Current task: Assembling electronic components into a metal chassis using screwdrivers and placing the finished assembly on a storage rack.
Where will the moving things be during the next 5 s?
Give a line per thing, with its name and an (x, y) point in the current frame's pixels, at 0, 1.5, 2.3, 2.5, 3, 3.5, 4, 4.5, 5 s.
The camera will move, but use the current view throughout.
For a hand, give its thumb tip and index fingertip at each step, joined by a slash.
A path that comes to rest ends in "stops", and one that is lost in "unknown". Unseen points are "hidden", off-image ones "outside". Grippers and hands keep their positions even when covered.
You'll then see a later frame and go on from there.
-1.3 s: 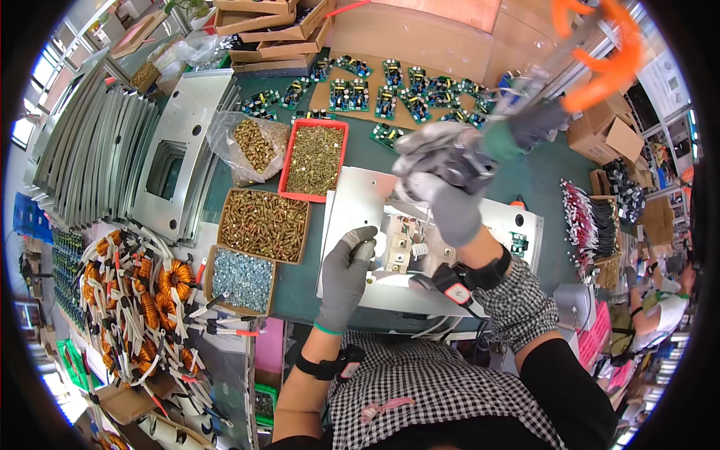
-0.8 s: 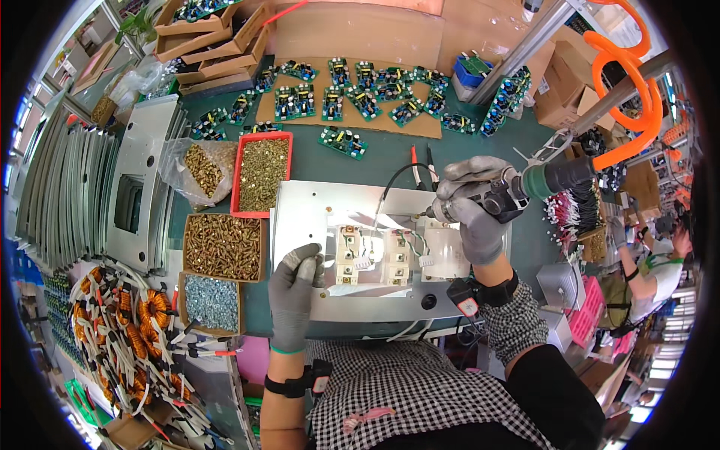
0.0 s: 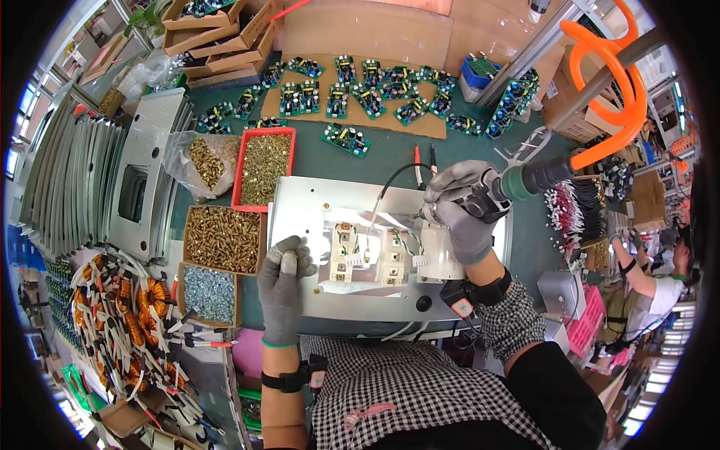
pneumatic screwdriver with green collar: (506, 188) (511, 321) (608, 238) (531, 128) (440, 104) hidden hidden hidden hidden
metal chassis plate with mounted components: (385, 247) (385, 247) (388, 244) (385, 242) (387, 260) outside hidden hidden hidden
left hand: (291, 254)/(297, 243) (380, 312)/(403, 312) (384, 310)/(396, 297) (392, 304)/(400, 282) (403, 334)/(400, 310) outside unknown
right hand: (438, 207)/(455, 175) (441, 325)/(464, 287) (535, 238)/(562, 197) (506, 150)/(515, 121) (495, 165)/(490, 167) (417, 434)/(382, 374) unknown

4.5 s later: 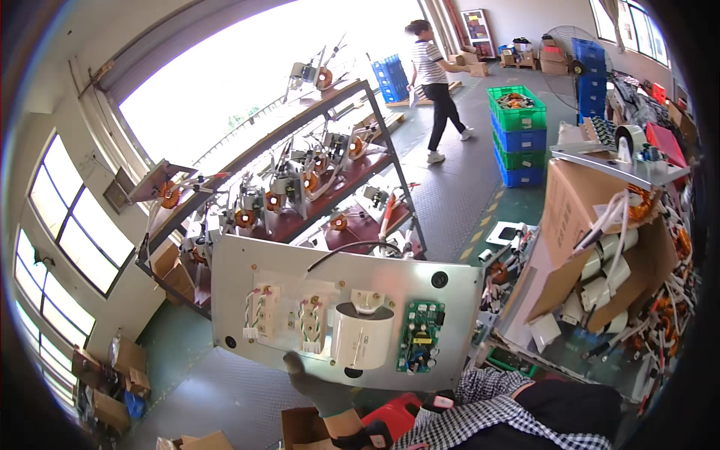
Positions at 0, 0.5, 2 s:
metal chassis plate with mounted components: (341, 315) (297, 212) (254, 98)
left hand: (288, 360)/(298, 326) (263, 249)/(275, 239) (261, 112)/(255, 102)
right hand: (416, 347)/(406, 355) (332, 220)/(327, 219) (267, 88)/(274, 78)

